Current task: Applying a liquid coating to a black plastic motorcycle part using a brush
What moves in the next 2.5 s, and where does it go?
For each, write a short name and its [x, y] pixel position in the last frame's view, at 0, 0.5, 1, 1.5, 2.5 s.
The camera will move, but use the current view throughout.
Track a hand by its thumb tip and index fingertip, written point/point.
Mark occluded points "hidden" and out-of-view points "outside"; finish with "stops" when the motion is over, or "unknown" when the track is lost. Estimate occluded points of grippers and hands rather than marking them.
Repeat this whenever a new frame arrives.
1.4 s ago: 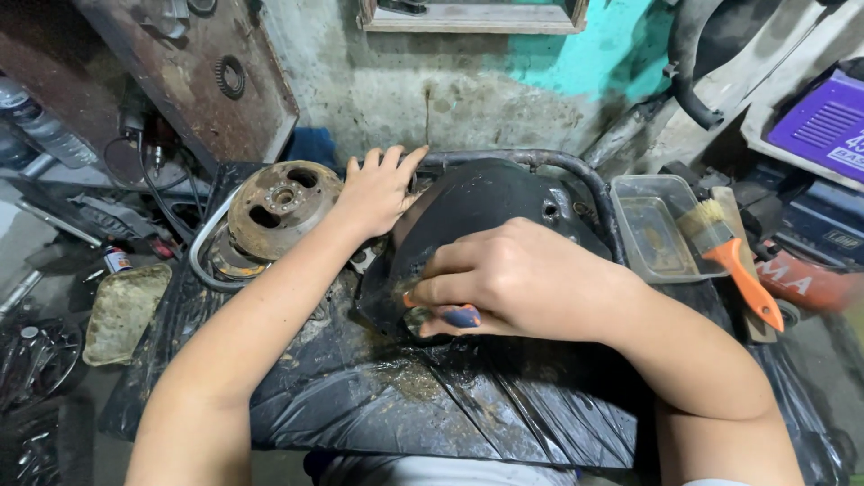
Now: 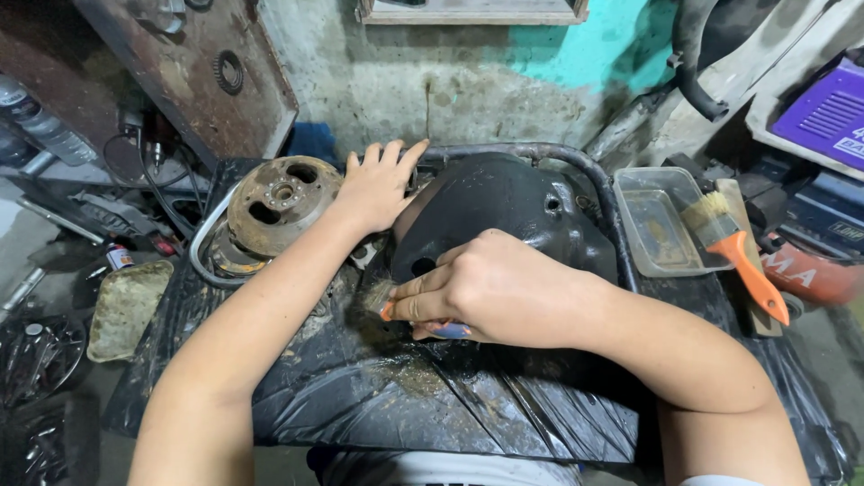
paintbrush with orange and blue handle: [412, 319] [421, 330] [525, 171] [720, 160] [691, 181]
right hand: [414, 333]/[387, 314] [416, 348]/[405, 329] [509, 187]/[507, 170] [688, 161]/[658, 135] [675, 202]/[650, 209]

